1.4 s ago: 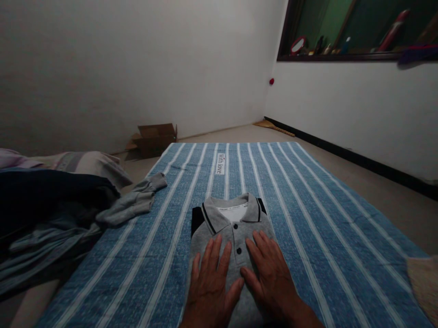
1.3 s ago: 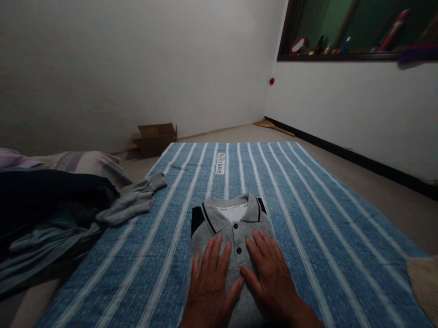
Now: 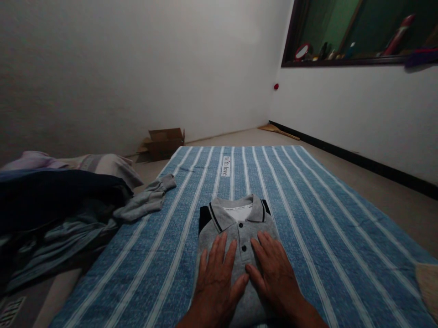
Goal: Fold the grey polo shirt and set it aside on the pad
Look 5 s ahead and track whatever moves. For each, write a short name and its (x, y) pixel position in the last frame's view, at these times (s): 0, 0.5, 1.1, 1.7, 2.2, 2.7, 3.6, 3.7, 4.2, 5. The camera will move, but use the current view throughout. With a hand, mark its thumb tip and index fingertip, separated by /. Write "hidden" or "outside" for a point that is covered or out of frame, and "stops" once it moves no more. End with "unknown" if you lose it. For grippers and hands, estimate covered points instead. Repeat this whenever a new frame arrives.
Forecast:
left hand: (237, 273)/(235, 244) (228, 242)/(216, 223) stops

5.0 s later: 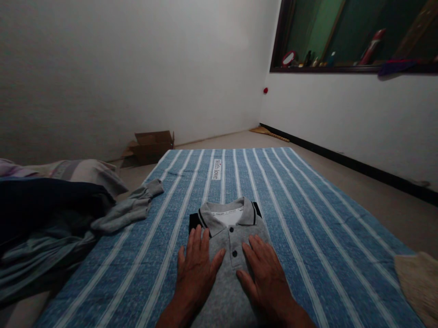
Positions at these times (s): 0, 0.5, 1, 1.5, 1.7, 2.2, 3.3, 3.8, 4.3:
left hand: (217, 251)/(207, 232) (217, 251)/(206, 232) (216, 251)/(206, 232) (218, 252)/(207, 233) (217, 251)/(206, 232) (202, 241)/(198, 230) (199, 234)/(196, 243) (200, 219)/(198, 229) (200, 211)/(199, 221)

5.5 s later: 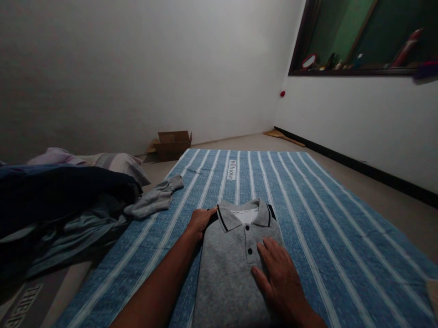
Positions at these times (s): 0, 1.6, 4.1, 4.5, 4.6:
grey polo shirt: (242, 261) (247, 261) (279, 223) (291, 205) (296, 196)
left hand: (222, 207)/(217, 216) (225, 248)/(224, 243) unknown
right hand: (256, 269)/(257, 247) (277, 256)/(273, 249) (314, 236)/(302, 225) (326, 214)/(312, 200) (329, 202)/(316, 189)

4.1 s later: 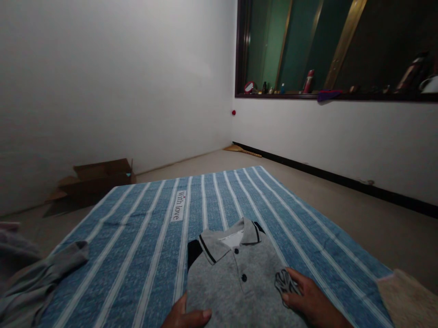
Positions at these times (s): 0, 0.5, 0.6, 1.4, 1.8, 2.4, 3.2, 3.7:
grey polo shirt: (241, 285) (250, 259) (253, 241) (265, 191) (264, 190) (264, 190) (267, 192) (267, 192)
right hand: (283, 297)/(269, 276) (288, 261)/(272, 240) (289, 239)/(274, 222) (285, 186)/(286, 188) (285, 187)/(287, 189) (265, 188)/(268, 180) (258, 195)/(261, 191) (244, 265)/(239, 254)

